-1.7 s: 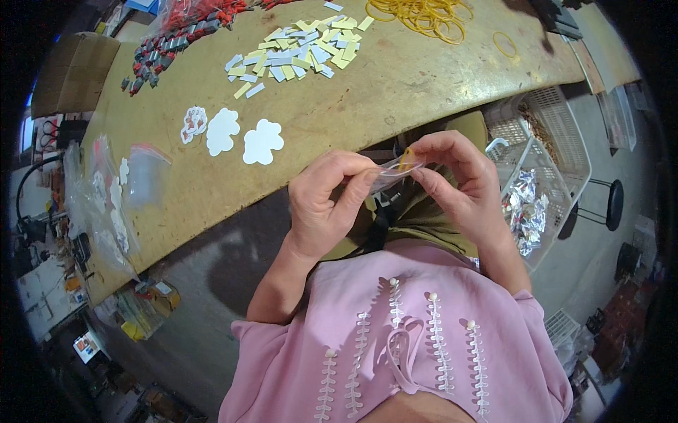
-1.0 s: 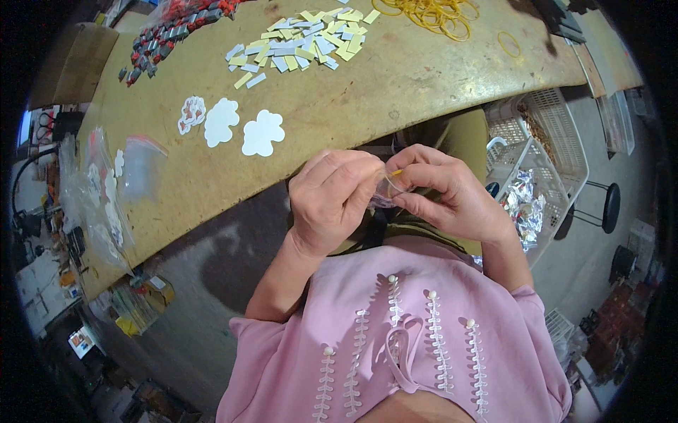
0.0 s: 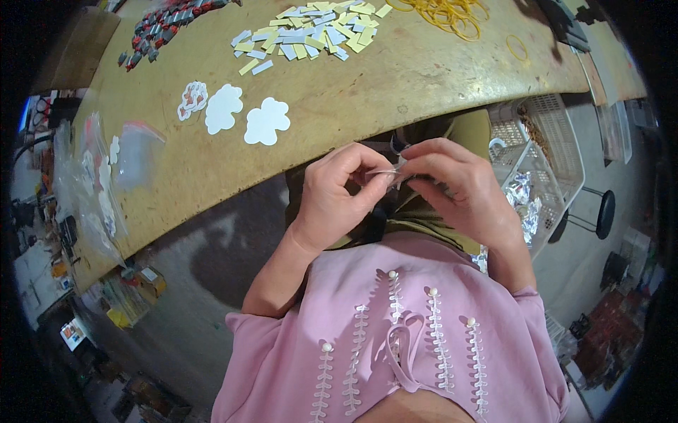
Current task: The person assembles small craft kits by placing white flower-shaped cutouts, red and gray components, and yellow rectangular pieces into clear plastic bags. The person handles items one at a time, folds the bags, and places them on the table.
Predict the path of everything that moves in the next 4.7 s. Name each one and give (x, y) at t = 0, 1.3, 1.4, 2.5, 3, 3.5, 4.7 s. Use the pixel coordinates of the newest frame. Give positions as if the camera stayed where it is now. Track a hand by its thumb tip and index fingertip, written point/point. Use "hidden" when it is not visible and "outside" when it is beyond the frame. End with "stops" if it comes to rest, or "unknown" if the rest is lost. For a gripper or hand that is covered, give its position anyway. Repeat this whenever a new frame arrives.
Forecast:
clear zip bag with kit pieces: (388, 176) (397, 183) (397, 183) (461, 156) hidden hidden hidden
clear zip bag: hidden hidden hidden hidden (132, 154) (240, 153) (398, 165)
left hand: (384, 177)/(384, 167) (381, 171)/(381, 168) (381, 171)/(382, 167) (375, 190)/(369, 194) (175, 150)/(168, 152) (224, 165)/(214, 169) (387, 192)/(375, 182)
right hand: (414, 185)/(409, 170) (421, 168)/(417, 162) (421, 166)/(416, 161) (492, 142)/(485, 136) (537, 198)/(540, 201) (436, 156)/(433, 151) (385, 170)/(392, 185)

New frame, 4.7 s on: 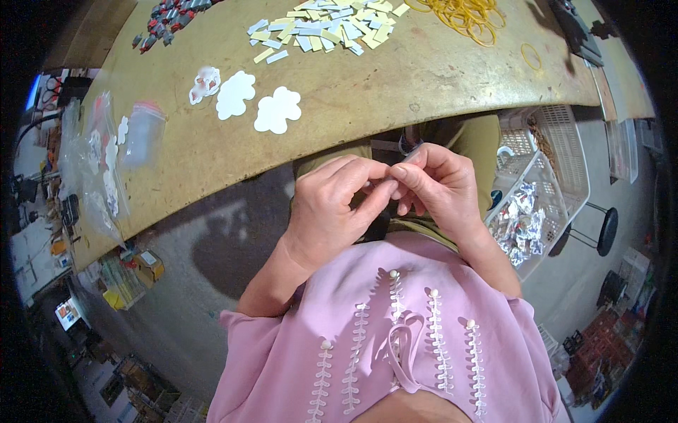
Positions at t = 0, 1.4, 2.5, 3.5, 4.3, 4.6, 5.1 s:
clear zip bag: (406, 162) (358, 213) (363, 186) (371, 188) (368, 183) (368, 190) (367, 201)
white flower-shaped cutout: (278, 110) (292, 111) hidden (360, 174) (371, 184) (368, 191) (364, 202)
left hand: (393, 188)/(381, 177) (301, 160)/(291, 115) (345, 200)/(350, 188) (344, 183)/(340, 162) (352, 192)/(354, 183) (362, 199)/(365, 190) (218, 85)/(208, 77)
right hand: (392, 165)/(398, 181) (397, 211)/(393, 204) (380, 195)/(376, 180) (392, 201)/(381, 188) (387, 201)/(378, 189) (389, 206)/(379, 190) (398, 209)/(386, 199)

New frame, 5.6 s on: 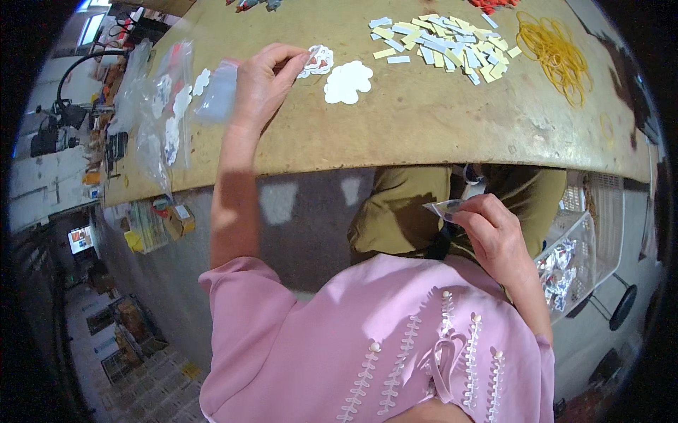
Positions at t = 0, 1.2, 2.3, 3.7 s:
clear zip bag: (445, 209) (449, 199) (470, 186) (479, 179)
white flower-shaped cutout: (447, 210) hidden (466, 191) hidden
left hand: (307, 60)/(303, 53) (436, 204)/(437, 200) (455, 192)/(467, 182) (459, 183)/(484, 174)
right hand: (467, 232)/(459, 217) (454, 227)/(456, 212) (470, 216)/(478, 202) (472, 208)/(476, 191)

